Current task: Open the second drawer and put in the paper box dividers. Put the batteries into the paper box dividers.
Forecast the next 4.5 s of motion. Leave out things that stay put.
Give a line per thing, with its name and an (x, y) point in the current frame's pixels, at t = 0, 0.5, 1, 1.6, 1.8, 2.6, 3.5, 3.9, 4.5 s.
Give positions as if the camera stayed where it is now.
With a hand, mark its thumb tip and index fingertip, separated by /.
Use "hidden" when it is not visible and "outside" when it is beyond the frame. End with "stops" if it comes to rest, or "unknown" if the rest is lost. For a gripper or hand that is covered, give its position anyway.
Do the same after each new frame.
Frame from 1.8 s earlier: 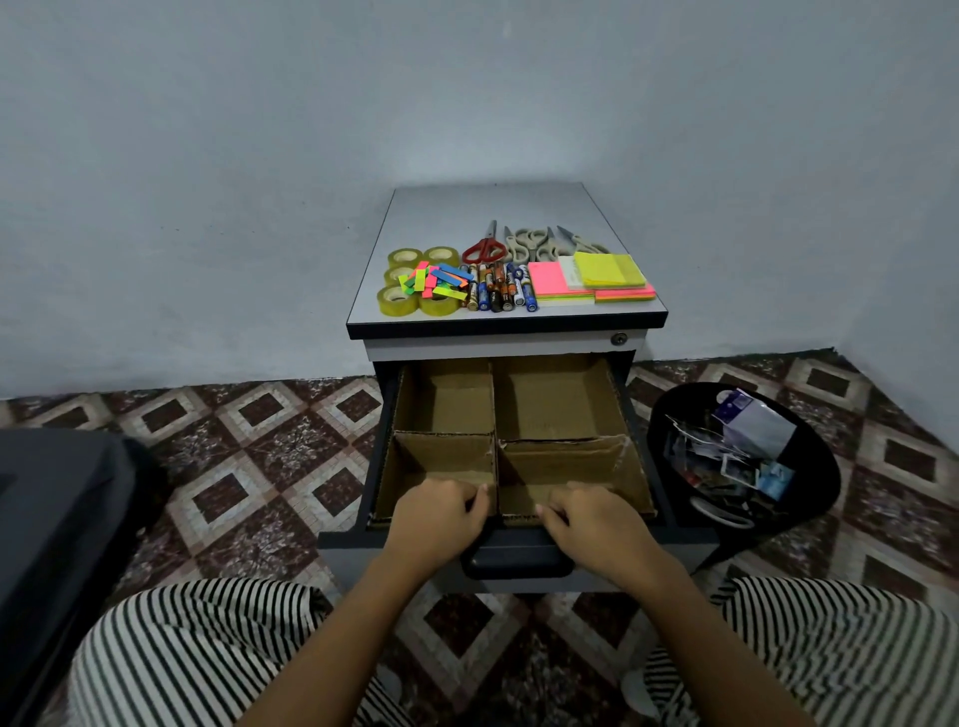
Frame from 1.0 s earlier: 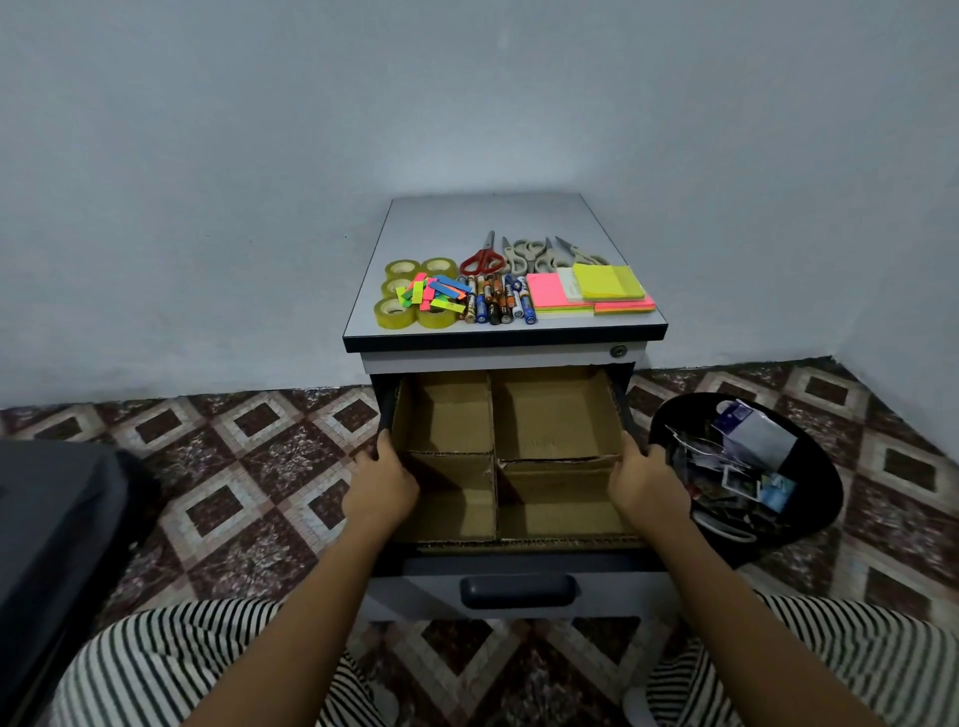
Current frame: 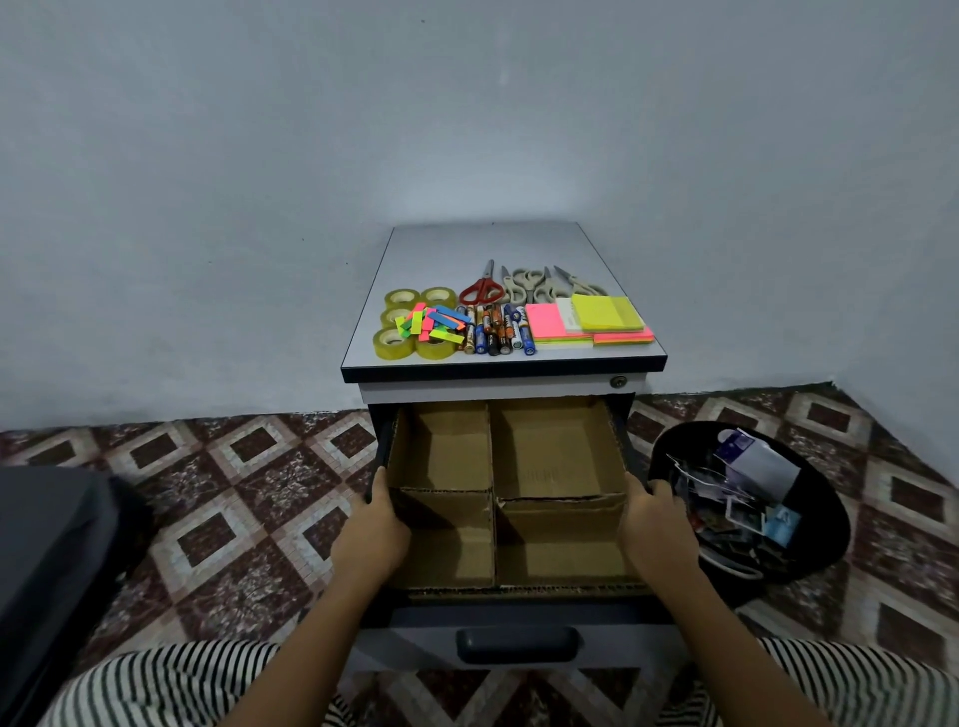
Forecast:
thin black and orange battery: hidden hidden hidden (485, 311) (483, 312) (449, 478) hidden hidden hidden
thin silver and orange battery: hidden hidden hidden (502, 312) (505, 310) (484, 465) (461, 512) stops
left hand: (392, 512)/(376, 461) (474, 420)/(473, 401) (490, 314)/(492, 296) (492, 326)/(494, 309) (492, 324)/(494, 301) (453, 505)/(459, 473) (427, 557)/(432, 544) (406, 555)/(422, 542) (424, 540)/(425, 540)
right hand: (638, 502)/(631, 464) (589, 384)/(589, 378) (512, 318)/(514, 310) (499, 324)/(507, 317) (501, 320)/(502, 302) (478, 463)/(476, 444) (463, 508)/(457, 488) stops

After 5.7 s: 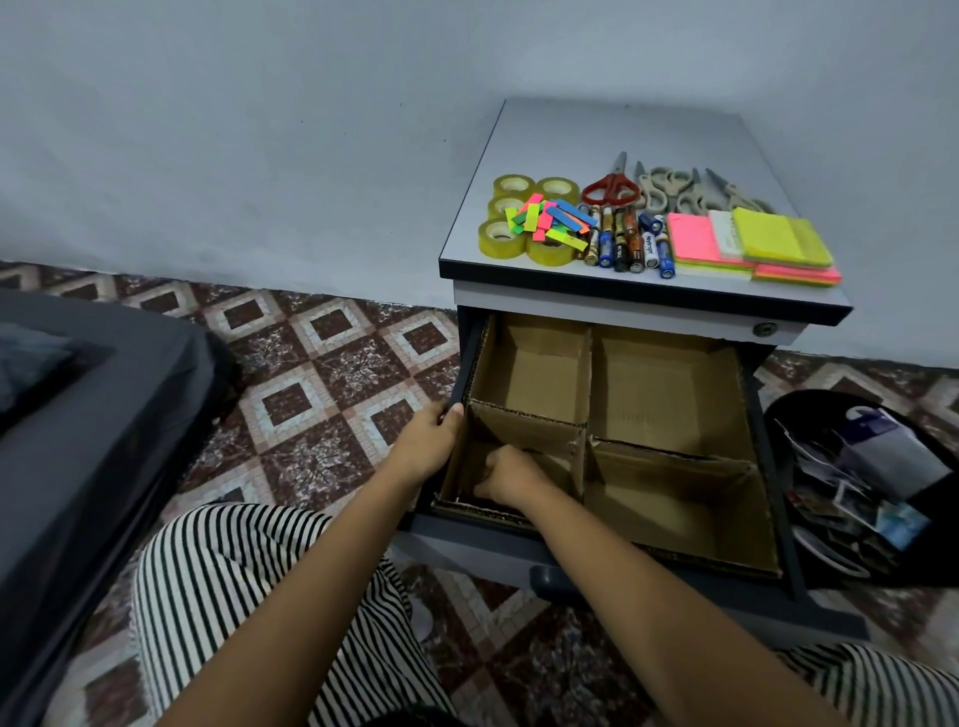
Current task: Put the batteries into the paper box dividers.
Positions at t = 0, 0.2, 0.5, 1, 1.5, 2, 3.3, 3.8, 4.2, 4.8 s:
copper and black battery: (635, 255) (635, 255) (635, 255) (635, 255) hidden hidden (540, 465) (541, 465) (541, 463) (494, 487)
left hand: (458, 401)/(456, 402) (458, 401)/(457, 403) (459, 402)/(456, 411) (494, 360)/(488, 328) (598, 292)/(598, 261) (601, 296)/(602, 263) (508, 486)/(508, 468) (485, 469)/(497, 459) (491, 467)/(497, 459) (456, 401)/(463, 410)
right hand: (471, 492)/(485, 486) (471, 494)/(482, 488) (477, 488)/(478, 477) (584, 344)/(574, 339) (649, 267)/(643, 235) (640, 301)/(637, 274) (544, 429)/(540, 434) (545, 432)/(539, 434) (546, 431)/(541, 430) (505, 461)/(497, 470)

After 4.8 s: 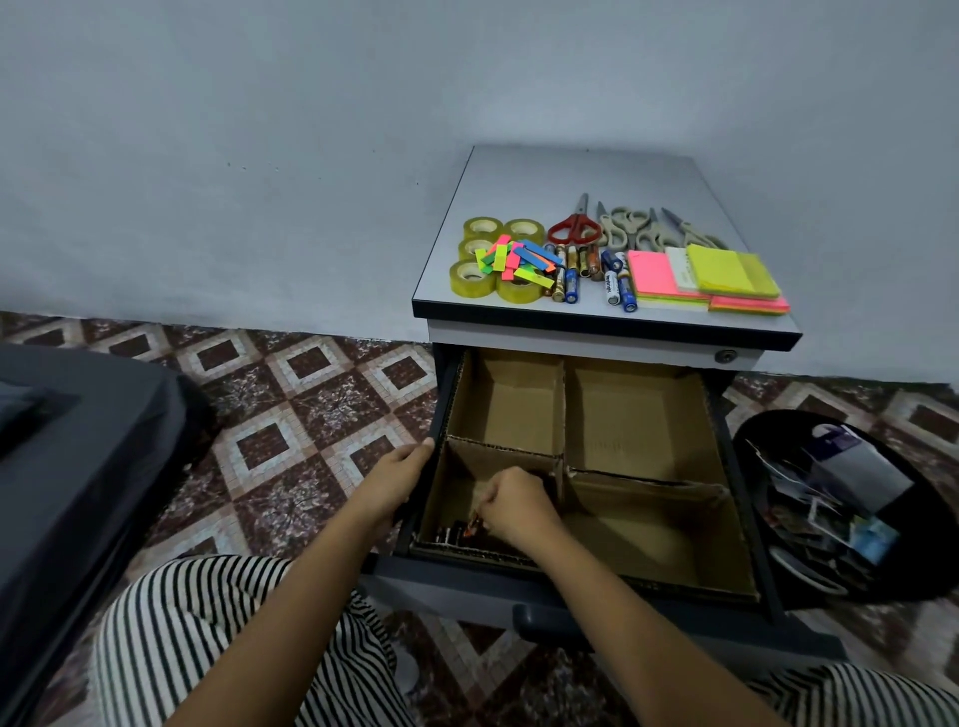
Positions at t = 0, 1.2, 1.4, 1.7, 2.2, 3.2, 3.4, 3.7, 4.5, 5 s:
white battery: (613, 288) (613, 288) (613, 288) (613, 288) (613, 288) (580, 362) (572, 380) (502, 495) (485, 535) (485, 538)
blue battery: (628, 294) (628, 294) (628, 294) (628, 294) (628, 294) (640, 300) (598, 365) (531, 477) (533, 488) (531, 488)
left hand: (433, 439)/(441, 447) (434, 445)/(436, 446) (433, 444)/(436, 446) (434, 442)/(427, 430) (582, 314)/(591, 288) (608, 301)/(611, 283) (574, 351)/(581, 347) (508, 468)/(513, 467) (483, 521)/(488, 508) (501, 468)/(507, 471)
right hand: (484, 497)/(476, 507) (474, 528)/(473, 522) (475, 530)/(475, 518) (474, 488)/(469, 470) (631, 309)/(633, 282) (630, 300)/(633, 281) (595, 360)/(592, 336) (535, 457)/(536, 454) (534, 475)/(534, 467) (532, 467)/(529, 458)

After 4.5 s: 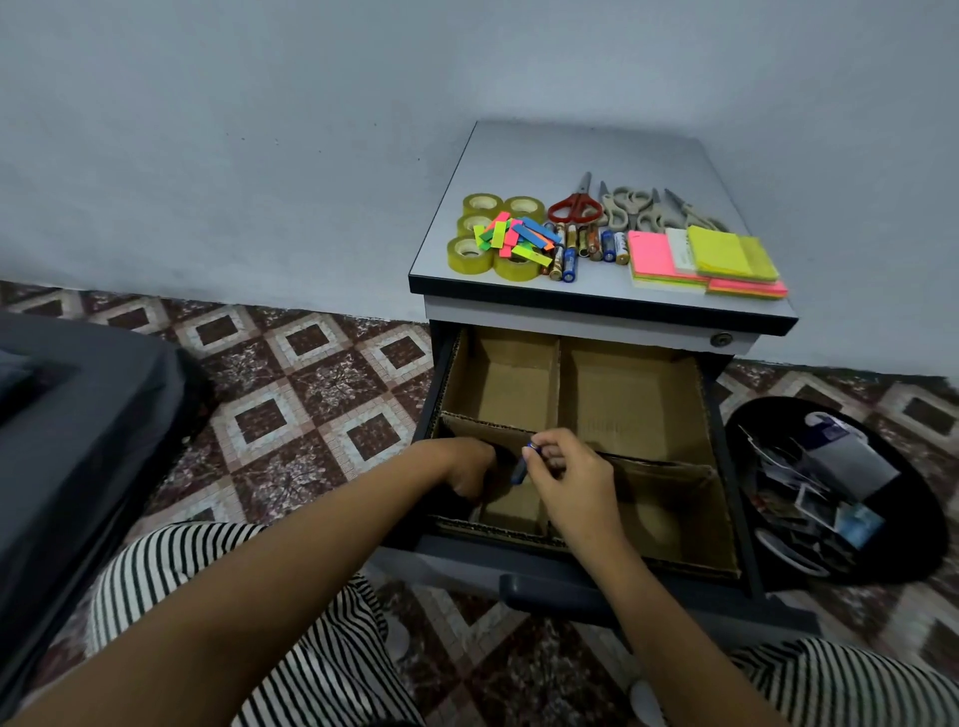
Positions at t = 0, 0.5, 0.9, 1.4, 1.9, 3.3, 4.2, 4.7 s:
blue battery: (524, 463) (522, 463) (494, 508) (487, 512) hidden (520, 517) stops
blue and silver battery: (569, 265) (569, 265) (569, 265) (569, 265) (569, 265) (569, 265) (574, 272) (597, 275)
left hand: (475, 496)/(481, 484) (494, 444)/(500, 448) (441, 402)/(424, 381) (439, 402)/(433, 398) (439, 402)/(428, 396) (452, 383)/(440, 352) (539, 319)/(541, 282) (564, 277)/(570, 253)
right hand: (526, 451)/(526, 444) (525, 443)/(522, 434) (494, 486)/(498, 473) (496, 499)/(492, 490) (488, 499)/(486, 493) (540, 352)/(537, 353) (575, 290)/(573, 263) (590, 273)/(593, 255)

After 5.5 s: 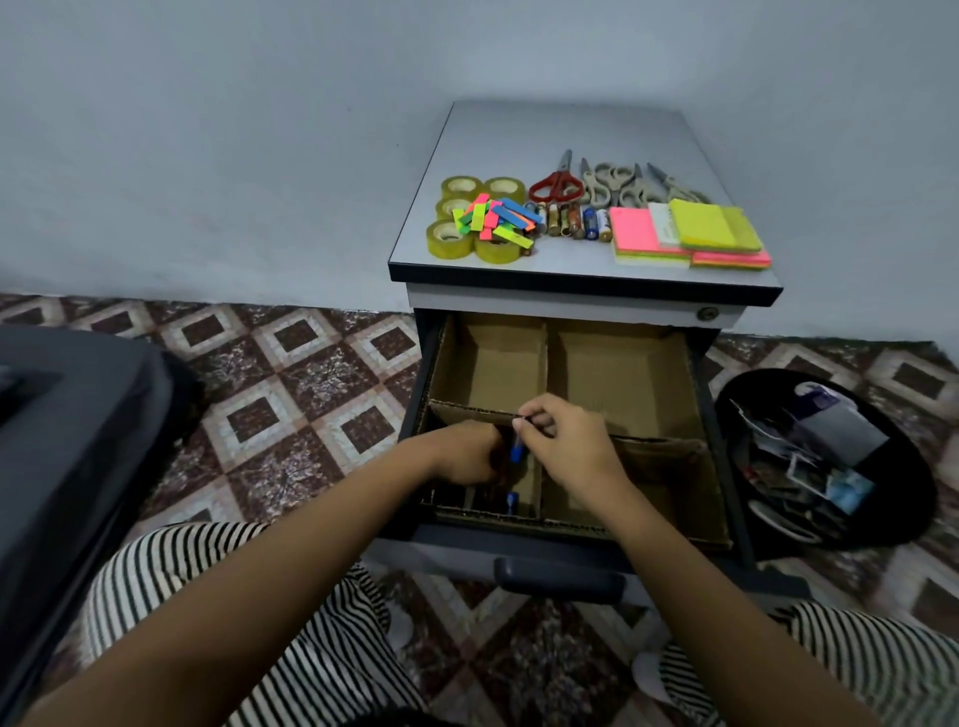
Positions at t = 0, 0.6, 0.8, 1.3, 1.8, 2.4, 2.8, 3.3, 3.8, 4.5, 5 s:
blue and silver battery: (518, 445) (518, 447) (519, 447) (496, 490) (496, 501) (500, 502) (492, 503) stops
left hand: (503, 472)/(500, 466) (481, 486)/(486, 477) (490, 470)/(499, 461) (441, 402)/(446, 379) (428, 406)/(432, 374) (428, 406)/(432, 373) (429, 406)/(433, 373) (428, 407)/(432, 375) (432, 407)/(433, 375) (549, 252)/(554, 237) (562, 230)/(577, 199)
right hand: (517, 415)/(514, 409) (516, 418)/(513, 409) (514, 419)/(511, 412) (487, 457)/(483, 455) (495, 467)/(488, 458) (503, 470)/(492, 453) (506, 479)/(498, 464) (496, 479)/(494, 460) (497, 441)/(501, 442) (590, 242)/(591, 236) (617, 245)/(606, 228)

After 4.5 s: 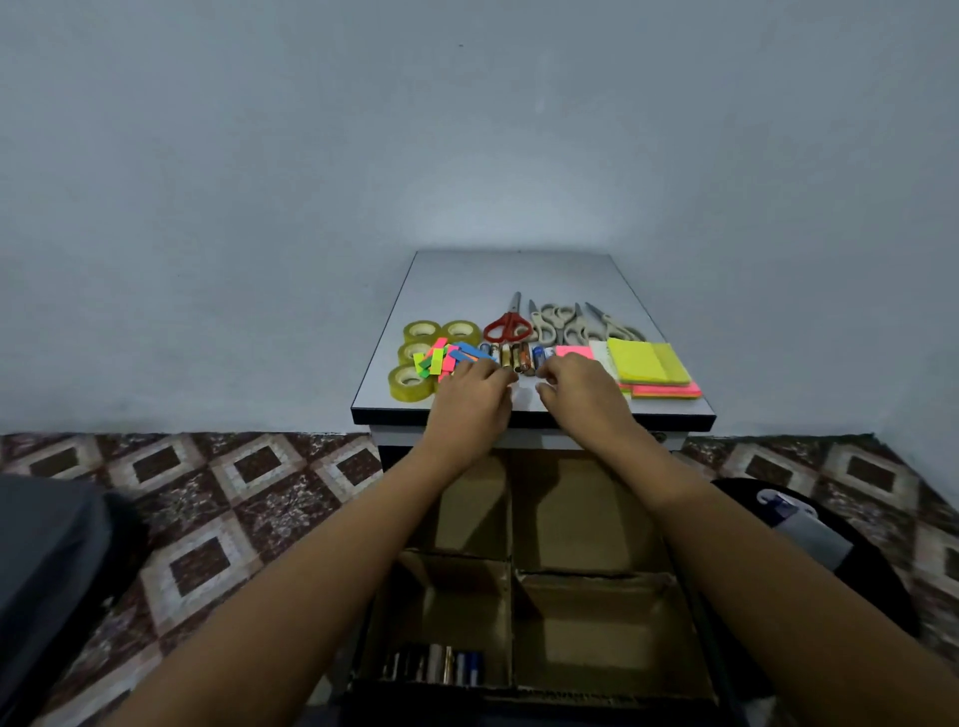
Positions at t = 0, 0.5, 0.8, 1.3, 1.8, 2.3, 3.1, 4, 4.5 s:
orange-brown battery: (526, 358) hidden hidden hidden (510, 409) (476, 594) (496, 650) (481, 648) (485, 669)
white and orange battery: (550, 355) (552, 365) (554, 371) (557, 381) (545, 418) (493, 598) (501, 591) (502, 591) (497, 582)
left hand: (503, 391)/(507, 376) (515, 368)/(526, 340) (512, 383)/(521, 365) (527, 370)/(530, 351) (513, 400)/(509, 377) (478, 592)/(477, 583) (499, 644)/(499, 637) (486, 647)/(494, 648) (448, 534)/(454, 533)
right hand: (540, 381)/(540, 374) (565, 380)/(554, 364) (560, 386)/(554, 370) (552, 440)/(558, 411) (556, 419)/(552, 396) (493, 581)/(493, 570) (499, 573)/(502, 562) (500, 577)/(501, 565) (496, 578)/(496, 549)

